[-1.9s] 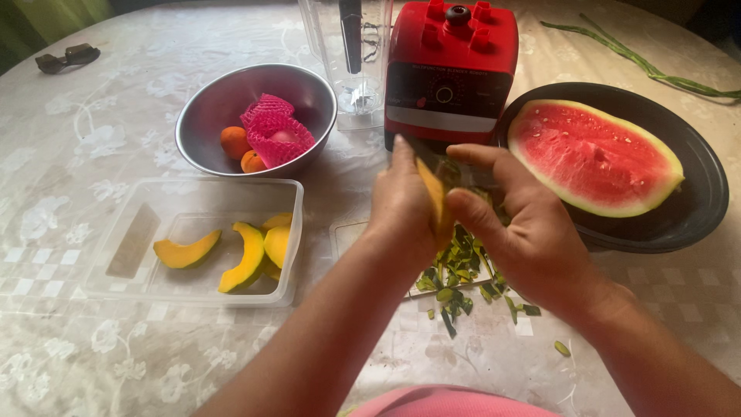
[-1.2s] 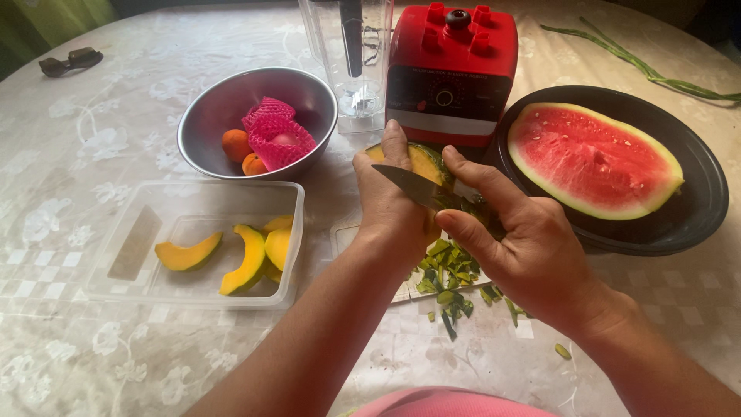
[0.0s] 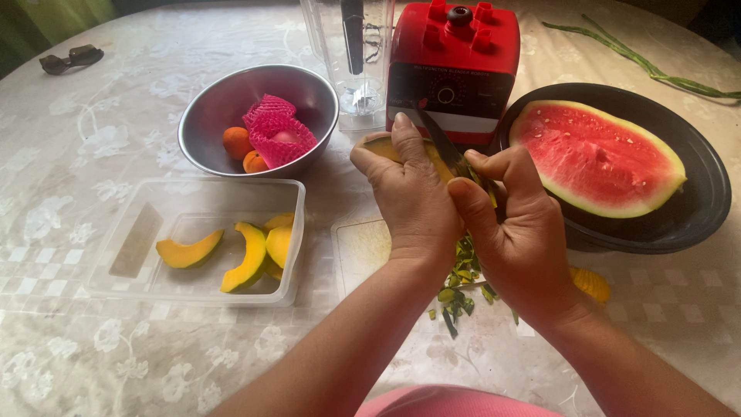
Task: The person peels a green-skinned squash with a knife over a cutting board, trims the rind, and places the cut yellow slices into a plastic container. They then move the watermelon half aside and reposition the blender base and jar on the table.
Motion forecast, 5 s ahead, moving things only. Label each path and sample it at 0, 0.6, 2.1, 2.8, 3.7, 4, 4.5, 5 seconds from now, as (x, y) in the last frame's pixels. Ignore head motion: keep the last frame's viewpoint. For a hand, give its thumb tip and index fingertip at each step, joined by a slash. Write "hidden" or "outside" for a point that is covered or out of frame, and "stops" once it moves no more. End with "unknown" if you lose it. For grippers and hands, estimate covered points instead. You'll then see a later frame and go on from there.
yellow squash slice: (433, 162) (441, 184) (434, 185) (441, 219) (428, 203) (429, 204) (437, 201) (449, 201)
knife with orange handle: (459, 164) (453, 171) (440, 204) (438, 184) (445, 197) (445, 195) (449, 182) (454, 162)
left hand: (400, 119)/(399, 136) (407, 133)/(407, 150) (404, 142)/(448, 160) (411, 140)/(447, 159) (411, 120)/(421, 147) (408, 112)/(417, 135) (409, 115)/(411, 142) (420, 123)/(423, 147)
right hand: (454, 187)/(473, 177) (450, 189)/(474, 183) (448, 225)/(448, 171) (445, 209)/(456, 190) (456, 222)/(454, 161) (452, 216)/(449, 171) (452, 203)/(450, 174) (459, 182)/(463, 183)

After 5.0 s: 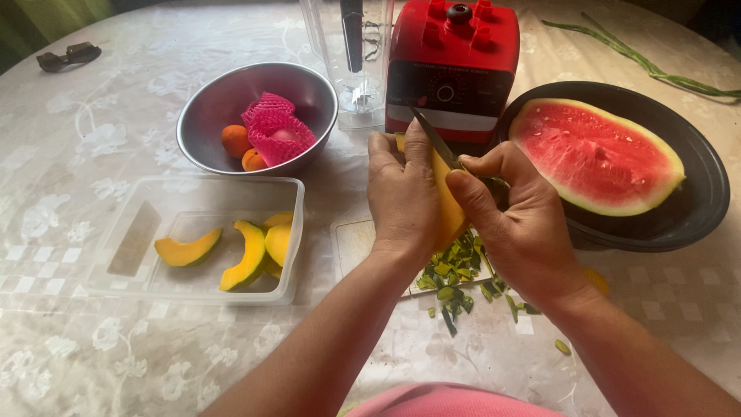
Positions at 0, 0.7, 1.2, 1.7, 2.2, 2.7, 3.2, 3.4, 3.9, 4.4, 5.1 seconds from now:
yellow squash slice: (447, 199) (461, 205) (434, 198) (436, 196) (440, 185) (447, 197) (474, 213) (452, 201) (441, 191) (440, 184) (454, 173)
knife with orange handle: (452, 160) (459, 147) (451, 189) (446, 188) (446, 170) (446, 156) (471, 141) (465, 154) (453, 186) (451, 183) (460, 155)
left hand: (417, 121)/(421, 145) (434, 125)/(433, 147) (395, 124)/(436, 139) (397, 127)/(439, 139) (406, 127)/(445, 142) (410, 134)/(447, 141) (437, 142)/(468, 150) (427, 152)/(453, 168) (422, 124)/(432, 144) (416, 124)/(431, 146) (434, 118)/(441, 134)
right hand: (457, 180)/(461, 180) (464, 169)/(468, 174) (459, 209)/(456, 152) (456, 208)/(447, 164) (458, 194)/(452, 173) (462, 183)/(444, 160) (483, 158)/(473, 166) (479, 176)/(467, 148) (461, 208)/(458, 146) (456, 204)/(448, 157) (468, 180)/(462, 157)

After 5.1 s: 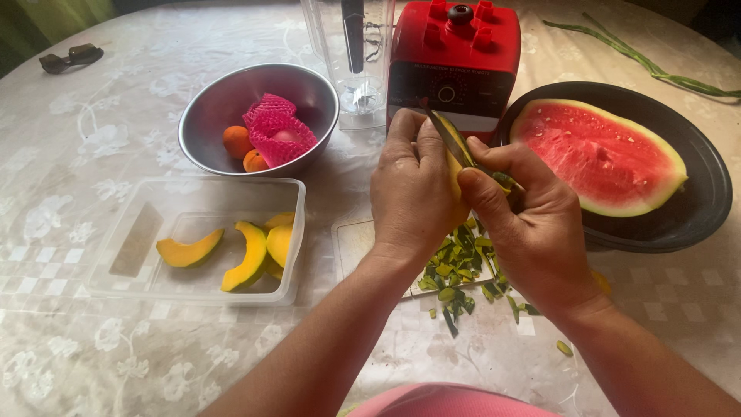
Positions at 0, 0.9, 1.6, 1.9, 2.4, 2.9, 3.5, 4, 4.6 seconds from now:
yellow squash slice: (455, 174) (463, 181) (472, 194) (445, 183) (444, 183) (448, 180) (460, 189) (467, 199) (465, 206)
knife with orange handle: (461, 155) (461, 134) (477, 123) (461, 163) (455, 172) (455, 157) (458, 131) (463, 135) (485, 137)
left hand: (435, 119)/(442, 135) (445, 119)/(449, 136) (446, 136)/(455, 154) (418, 133)/(444, 137) (422, 123)/(449, 128) (427, 127)/(452, 133) (437, 129)/(463, 139) (444, 139)/(469, 147) (448, 151)/(472, 166)
right hand: (470, 181)/(463, 158) (467, 165)/(461, 141) (482, 149)/(480, 159) (474, 192)/(469, 142) (464, 199)/(465, 141) (467, 185)/(456, 149) (476, 163)/(473, 138) (471, 161)/(464, 161) (494, 158)/(483, 167)

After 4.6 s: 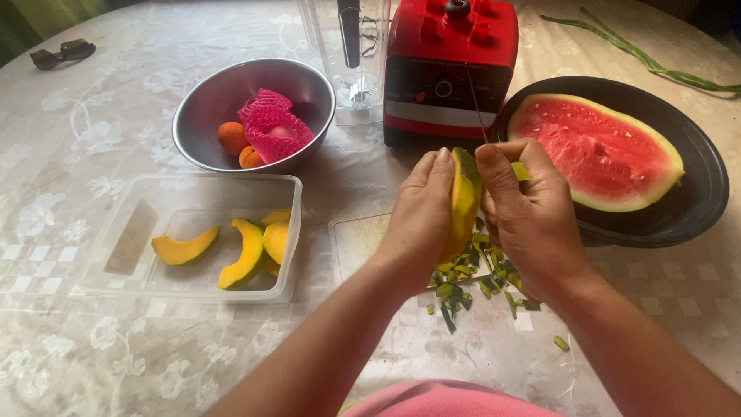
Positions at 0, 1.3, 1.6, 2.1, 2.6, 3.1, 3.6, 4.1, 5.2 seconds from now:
yellow squash slice: (463, 202) (459, 205) (468, 207) (481, 209) (450, 215) (450, 196) (457, 194) (471, 209) (473, 218)
knife with orange handle: (483, 132) (460, 146) (471, 146) (486, 139) (466, 175) (458, 186) (460, 175) (462, 148) (467, 139)
left hand: (445, 146)/(470, 161) (444, 156)/(469, 167) (453, 160)/(476, 173) (469, 162)/(481, 188) (441, 161)/(462, 182) (445, 155)/(447, 164) (445, 152)/(457, 161) (459, 153)/(463, 175) (469, 169)/(471, 174)
right hand: (492, 153)/(481, 162) (477, 172)/(469, 171) (482, 166)/(476, 181) (497, 158)/(491, 184) (476, 193)/(471, 169) (467, 208)/(463, 157) (471, 197)/(463, 167) (474, 172)/(473, 175) (479, 156)/(476, 176)

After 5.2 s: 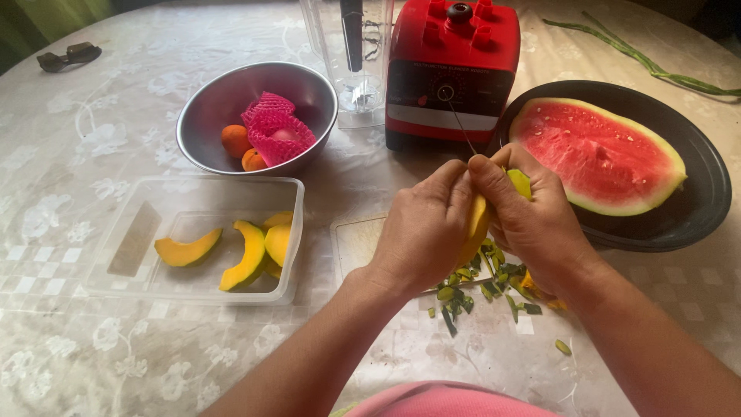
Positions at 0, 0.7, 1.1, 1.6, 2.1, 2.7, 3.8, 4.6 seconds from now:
knife with orange handle: (470, 144) (464, 171) (458, 154) (468, 145) (464, 152) (459, 158) (481, 164) (445, 168)
left hand: (472, 174)/(475, 179) (446, 156)/(469, 173) (450, 157)/(475, 171) (470, 168)/(468, 176) (468, 163)/(477, 180) (469, 187)/(464, 188) (463, 186)/(456, 197) (450, 179)/(449, 188)
right hand: (483, 161)/(479, 180) (476, 192)/(464, 161) (474, 179)/(464, 172) (484, 167)/(481, 179) (479, 173)/(464, 175) (470, 175)/(465, 184) (501, 161)/(505, 215) (470, 196)/(455, 179)

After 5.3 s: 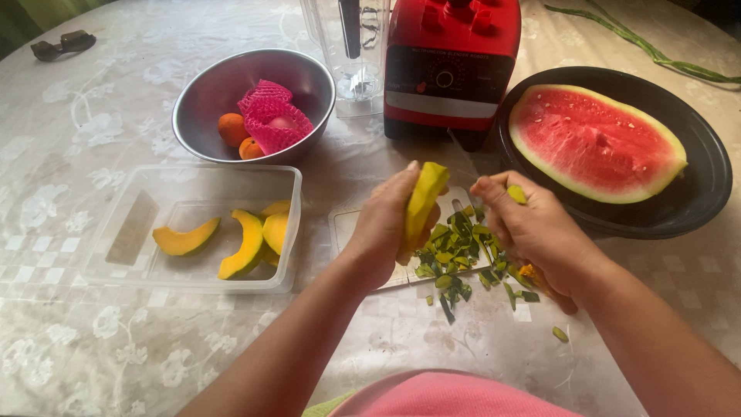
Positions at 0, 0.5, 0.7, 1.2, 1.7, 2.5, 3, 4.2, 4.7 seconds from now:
yellow squash slice: (421, 208) (387, 223) (371, 230) (360, 246) (347, 266) (347, 266) (347, 266) (347, 266) (359, 229)
knife with orange handle: (472, 171) (463, 219) (458, 228) (456, 230) (468, 257) (488, 279) (484, 269) (463, 239) (488, 245)
left hand: (411, 167)/(441, 187) (408, 199)/(401, 207) (397, 233)/(362, 221) (397, 238)/(370, 205) (432, 227)/(432, 231) (421, 221)/(419, 226) (435, 220)/(432, 224) (411, 207)/(366, 192) (369, 240)/(345, 225)
right hand: (480, 180)/(472, 197) (463, 230)/(480, 217) (458, 237)/(480, 219) (466, 235)/(489, 219) (464, 238)/(476, 223) (467, 230)/(477, 231) (461, 233)/(462, 240) (465, 251)/(472, 254) (491, 264)/(492, 251)

